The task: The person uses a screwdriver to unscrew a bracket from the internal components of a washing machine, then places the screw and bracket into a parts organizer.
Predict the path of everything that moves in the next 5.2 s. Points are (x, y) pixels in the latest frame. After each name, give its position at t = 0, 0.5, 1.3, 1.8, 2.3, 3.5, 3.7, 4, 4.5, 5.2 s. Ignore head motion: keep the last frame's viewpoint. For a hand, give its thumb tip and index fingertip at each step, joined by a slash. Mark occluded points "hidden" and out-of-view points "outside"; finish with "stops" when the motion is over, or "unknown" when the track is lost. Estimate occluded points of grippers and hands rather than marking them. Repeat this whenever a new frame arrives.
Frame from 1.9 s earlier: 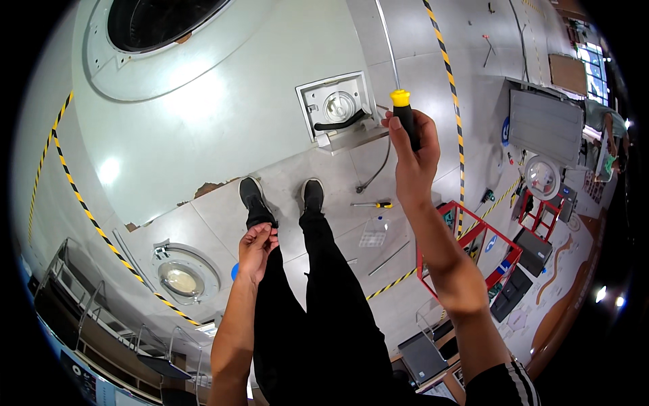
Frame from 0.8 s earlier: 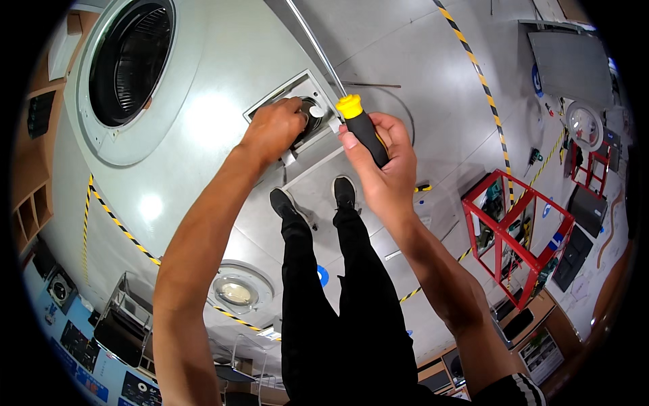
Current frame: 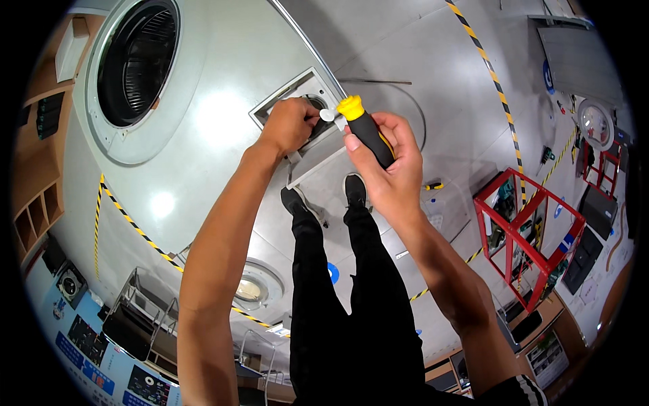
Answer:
long screwdriver with yellow and black handle: (351, 107) (351, 107) (310, 72) (325, 288) (311, 294) (231, 267) (226, 267) (215, 268) (220, 244) (207, 252)
gray hinged filter cover flap: (317, 158) (317, 158) (279, 141) (255, 161) stops
small metal screw: hidden hidden hidden (237, 252) (237, 258) (232, 206) (233, 204) (230, 209) hidden hidden
left hand: (314, 121)/(317, 116) (307, 121)/(312, 122) (249, 236)/(250, 225) (233, 255)/(234, 247) (233, 262)/(233, 254) (230, 211)/(237, 203) (231, 208)/(238, 202) (230, 212)/(235, 209) (225, 215)/(227, 215) (213, 226)/(219, 224)
right hand: (351, 139)/(365, 120) (351, 139)/(367, 120) (313, 104)/(330, 84) (336, 306)/(340, 285) (323, 310)/(323, 295) (259, 288)/(232, 275) (253, 288)/(228, 276) (236, 288)/(216, 274) (214, 289)/(192, 274) (207, 294)/(178, 272)

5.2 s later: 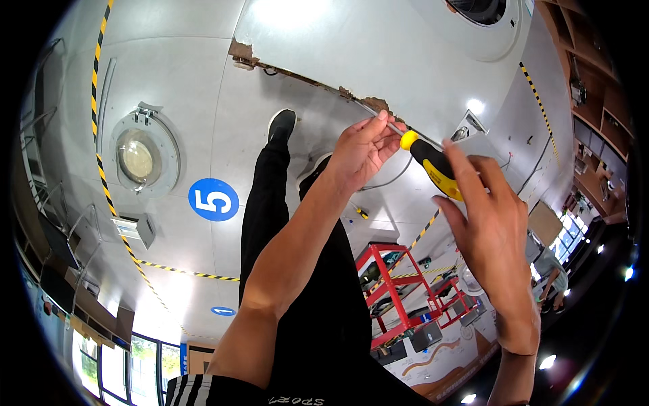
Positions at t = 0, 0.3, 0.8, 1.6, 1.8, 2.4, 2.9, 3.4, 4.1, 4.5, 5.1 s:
left hand: (383, 111)/(395, 120) (384, 108)/(391, 122) (386, 120)/(396, 126) (389, 120)/(400, 126) (388, 119)/(397, 127) (386, 110)/(395, 120) (388, 110)/(397, 121) (388, 113)/(395, 124) (387, 120)/(398, 125) (395, 120)/(400, 127) (396, 121)/(404, 132)
right hand: (440, 195)/(462, 154) (437, 194)/(461, 165) (429, 192)/(451, 174) (424, 175)/(440, 160) (421, 178)/(435, 149) (417, 158)/(428, 162) (418, 164)/(424, 140) (420, 173)/(427, 144) (415, 175)/(421, 142) (412, 167)/(425, 136) (419, 156)/(421, 166)

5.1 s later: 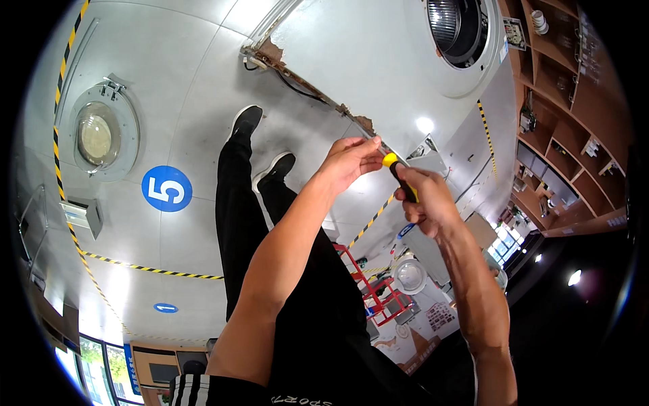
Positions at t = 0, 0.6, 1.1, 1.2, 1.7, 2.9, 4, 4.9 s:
long screwdriver with yellow and black handle: (390, 160) (393, 156) (395, 157) (395, 159) (393, 168) (395, 169) (408, 171) (408, 162)
left hand: (378, 138)/(381, 147) (382, 148)/(390, 147) (387, 148)/(403, 153) (387, 148)/(401, 159) (388, 172)/(398, 159) (399, 171)/(397, 165) (411, 182)/(411, 175) (400, 177)/(397, 168)
right hand: (400, 169)/(397, 176) (399, 171)/(406, 179) (402, 188)/(414, 168) (401, 187)/(415, 173) (392, 187)/(412, 178) (403, 174)/(399, 203) (415, 178)/(423, 203) (415, 169)/(425, 197)

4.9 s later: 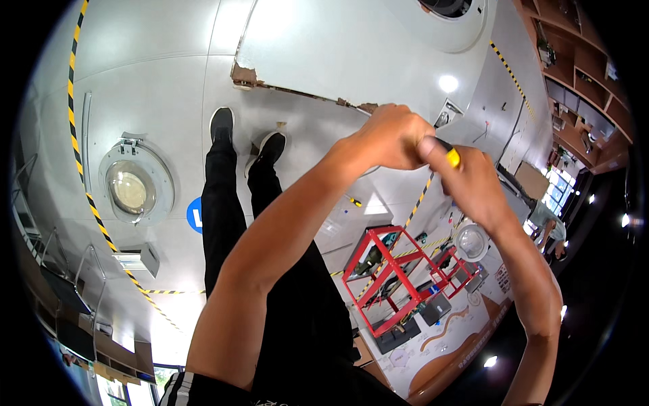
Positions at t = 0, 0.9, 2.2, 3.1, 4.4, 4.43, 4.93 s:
long screwdriver with yellow and black handle: (422, 141) (416, 149) (418, 148) (415, 150) (412, 173) (412, 172) (395, 179)
left hand: (420, 157)/(415, 149) (431, 156)/(429, 147) (433, 155)/(422, 150) (428, 157)/(420, 149) (407, 175)/(410, 168) (405, 177)/(408, 169) (389, 171)/(390, 162)
right hand: (426, 151)/(448, 176) (433, 147)/(443, 172) (429, 153)/(443, 158) (421, 174)/(448, 159) (424, 194)/(436, 213) (422, 199)/(436, 214) (390, 211)/(410, 169)

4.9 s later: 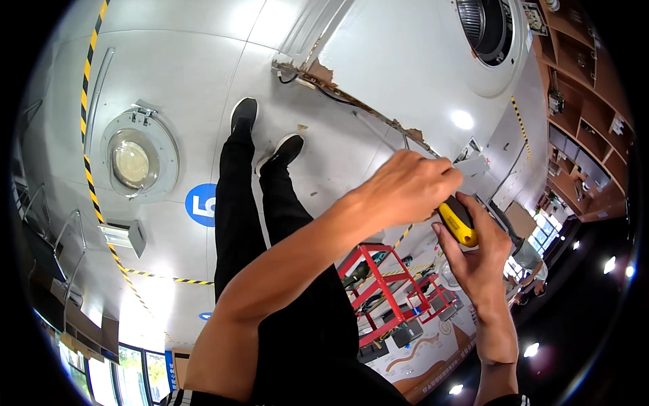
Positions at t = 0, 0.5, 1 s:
long screwdriver with yellow and black handle: (442, 201) (404, 160) (401, 152)
left hand: (432, 194)/(438, 186) (397, 158)/(394, 147) (400, 158)/(401, 142)
right hand: (437, 228)/(462, 195) (399, 182)/(420, 149) (398, 174)/(422, 143)

